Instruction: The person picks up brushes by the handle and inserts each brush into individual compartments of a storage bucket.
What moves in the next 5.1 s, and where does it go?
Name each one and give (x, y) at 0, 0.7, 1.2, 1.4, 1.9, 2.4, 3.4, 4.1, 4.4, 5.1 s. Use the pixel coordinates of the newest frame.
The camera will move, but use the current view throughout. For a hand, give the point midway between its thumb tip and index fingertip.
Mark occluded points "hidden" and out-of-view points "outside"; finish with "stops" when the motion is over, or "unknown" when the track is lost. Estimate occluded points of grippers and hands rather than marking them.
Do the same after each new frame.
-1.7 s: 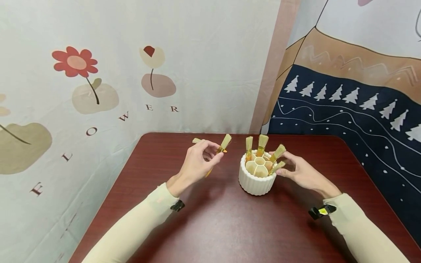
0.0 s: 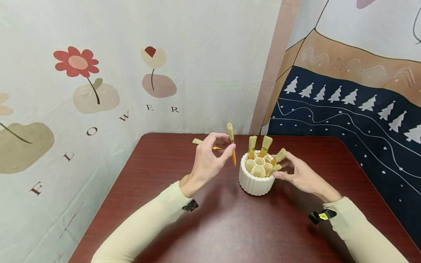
small paintbrush with orange handle: (233, 144) (240, 147) (243, 150) (244, 153) (245, 155) (245, 156) stops
left hand: (227, 143) (234, 146) (236, 151) (238, 153) (238, 155) (238, 158) (238, 163) (236, 161) (232, 160) (222, 154)

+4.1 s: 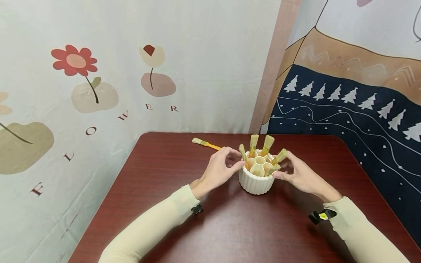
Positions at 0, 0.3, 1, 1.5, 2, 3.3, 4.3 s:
small paintbrush with orange handle: (208, 145) (208, 145) (208, 145) (208, 145) (217, 154) (225, 165) (229, 162)
left hand: (237, 160) (232, 159) (222, 153) (220, 157) (219, 166) (221, 171) (226, 164)

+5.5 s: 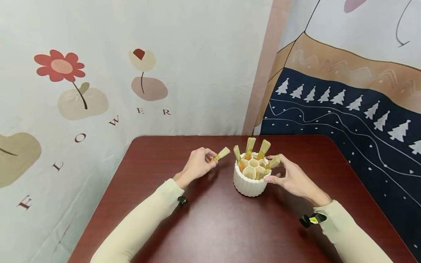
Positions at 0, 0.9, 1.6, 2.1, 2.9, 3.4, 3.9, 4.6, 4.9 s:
small paintbrush with orange handle: (216, 159) (212, 155) (215, 157) (219, 156) (224, 153) (227, 151) (234, 153) (237, 159) (237, 162)
left hand: (211, 160) (206, 157) (210, 156) (215, 155) (218, 151) (220, 150) (228, 154) (232, 161) (232, 164)

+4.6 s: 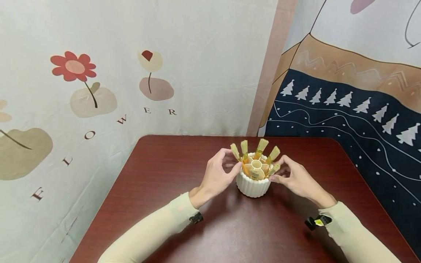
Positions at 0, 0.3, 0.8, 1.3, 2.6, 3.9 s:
left hand: (234, 160) (235, 164) (235, 165) (235, 166) (234, 166) (218, 166)

